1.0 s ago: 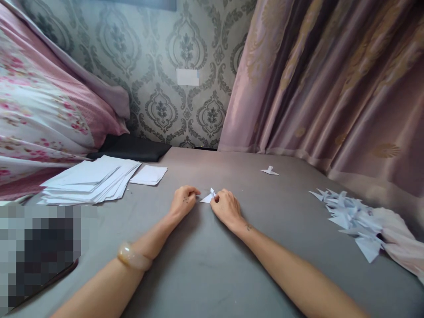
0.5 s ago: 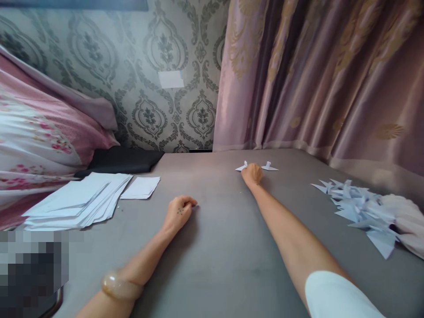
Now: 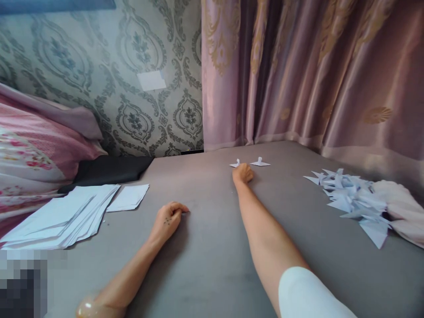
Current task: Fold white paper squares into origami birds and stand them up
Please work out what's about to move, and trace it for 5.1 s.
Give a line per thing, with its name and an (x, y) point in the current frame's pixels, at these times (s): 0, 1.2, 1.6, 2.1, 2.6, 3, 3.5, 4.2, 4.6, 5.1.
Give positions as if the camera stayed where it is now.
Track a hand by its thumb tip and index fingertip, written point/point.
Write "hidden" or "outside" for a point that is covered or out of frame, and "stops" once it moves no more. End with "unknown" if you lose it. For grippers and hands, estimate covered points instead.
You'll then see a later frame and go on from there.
white paper square: (129, 197) (129, 197) (129, 197) (129, 197) (131, 196) (127, 185) (209, 224) (208, 244) (209, 232) (206, 229)
left hand: (178, 212)/(188, 212) (178, 212)/(188, 211) (176, 210)/(184, 205) (137, 201)/(129, 192) (136, 200)/(128, 192) (120, 190)/(123, 193) (192, 210)/(194, 216) (214, 281)/(209, 243) (203, 248)/(203, 251) (195, 234)/(190, 246)
right hand: (240, 169)/(240, 169) (238, 174)/(237, 175) (214, 228)/(212, 219) (215, 227)/(212, 217) (216, 227)/(212, 218) (216, 228)/(212, 221) (228, 208)/(226, 208) (224, 235)/(223, 242) (225, 237)/(224, 236) (221, 224)/(229, 233)

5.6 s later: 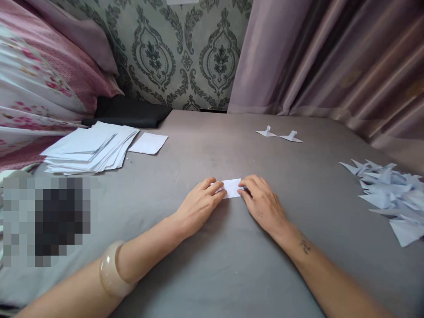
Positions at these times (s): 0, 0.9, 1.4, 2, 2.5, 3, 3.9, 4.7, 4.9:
white paper square: (229, 188) (232, 192) (231, 183) (237, 200) (239, 197) (237, 193) (232, 192) stops
left hand: (218, 197)/(229, 196) (221, 200)/(218, 204) (217, 181)/(216, 186) (222, 198)/(232, 197) (227, 200)/(230, 200) (232, 193)/(225, 199) (229, 194)/(223, 199) (230, 196)/(232, 199) (229, 200)/(229, 201)
right hand: (242, 190)/(238, 189) (262, 193)/(248, 195) (240, 188)/(240, 180) (240, 194)/(243, 175) (248, 212)/(243, 210) (241, 194)/(248, 206) (238, 195)/(246, 206) (240, 197)/(234, 194) (240, 198)/(230, 194)

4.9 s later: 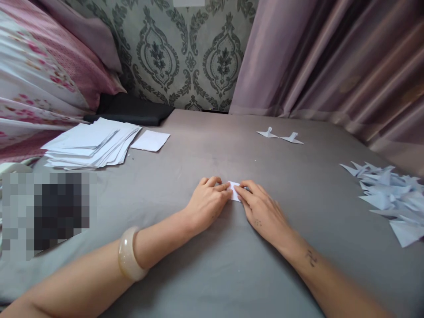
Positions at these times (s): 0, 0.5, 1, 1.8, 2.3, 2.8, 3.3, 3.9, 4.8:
white paper square: (234, 191) (237, 191) (244, 186) (243, 183) (245, 186) (235, 187) (235, 185) stops
left hand: (230, 198)/(231, 199) (233, 198)/(231, 197) (235, 182)/(234, 194) (238, 189)/(242, 199) (238, 190)/(236, 193) (227, 189)/(226, 190) (230, 189)/(228, 192) (230, 184)/(227, 190) (229, 184)/(225, 189)
right hand: (242, 196)/(232, 192) (249, 196)/(242, 193) (247, 189)/(243, 188) (244, 194)/(237, 192) (244, 198)/(241, 187) (246, 191)/(238, 194) (243, 189)/(241, 193) (240, 184)/(243, 192) (240, 184)/(244, 190)

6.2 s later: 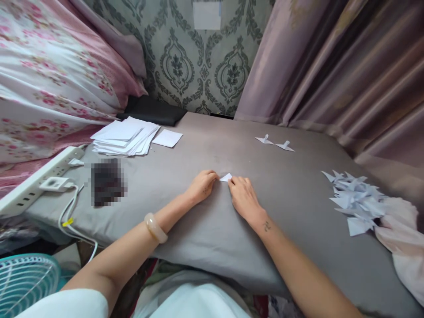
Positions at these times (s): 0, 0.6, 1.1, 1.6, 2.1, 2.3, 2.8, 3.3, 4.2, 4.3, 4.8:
white paper square: (227, 178) (226, 178) (226, 177) (230, 179) (232, 179) (234, 165) (238, 167) (237, 167) (230, 173) (231, 172) (236, 172)
left hand: (214, 179)/(221, 180) (220, 189)/(220, 188) (218, 188)/(221, 189) (219, 187)/(225, 182) (226, 179)/(226, 178) (228, 170)/(228, 171) (235, 170)/(232, 167) (232, 171)/(232, 166) (230, 165)/(227, 161) (230, 164)/(227, 163) (233, 168)/(231, 166)
right hand: (234, 186)/(228, 185) (234, 189)/(228, 184) (232, 189)/(224, 182) (239, 191)/(232, 185) (243, 174)/(240, 171) (245, 164)/(242, 167) (241, 168)/(242, 163) (239, 170)/(241, 163) (233, 173)/(229, 178) (234, 173)/(230, 179) (233, 174)/(240, 184)

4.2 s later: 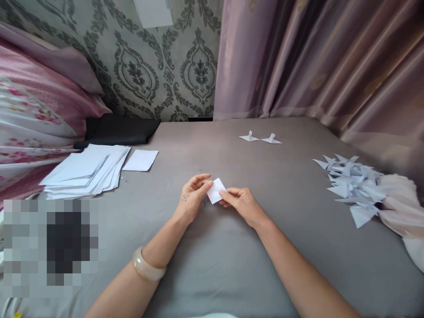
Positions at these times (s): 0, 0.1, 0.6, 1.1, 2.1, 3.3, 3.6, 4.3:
white paper square: (216, 191) (216, 190) (223, 188) (218, 185) (214, 191) (209, 187) (211, 185) (211, 183)
left hand: (213, 182)/(210, 176) (213, 181)/(211, 178) (218, 186)/(216, 181) (211, 185)/(213, 179) (213, 181)/(214, 189) (201, 185)/(196, 186) (212, 194)/(213, 191) (213, 194)/(213, 197)
right hand: (219, 192)/(216, 197) (220, 192)/(217, 198) (220, 191)/(230, 200) (227, 182)/(226, 185) (224, 190)/(225, 178) (227, 197)/(216, 196) (228, 197)/(219, 195) (225, 194)/(223, 197)

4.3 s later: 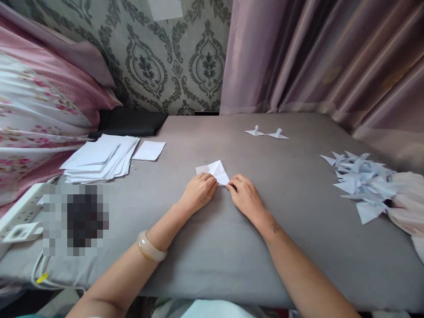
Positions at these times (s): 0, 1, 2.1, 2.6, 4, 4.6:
left hand: (217, 183)/(216, 187) (218, 179)/(216, 181) (217, 180)/(216, 181) (212, 184)/(213, 183) (214, 178)/(211, 169) (215, 186)/(215, 190)
right hand: (229, 185)/(226, 187) (229, 181)/(228, 185) (229, 182)/(221, 182) (229, 189)/(217, 186) (229, 193)/(215, 188) (239, 190)/(226, 188)

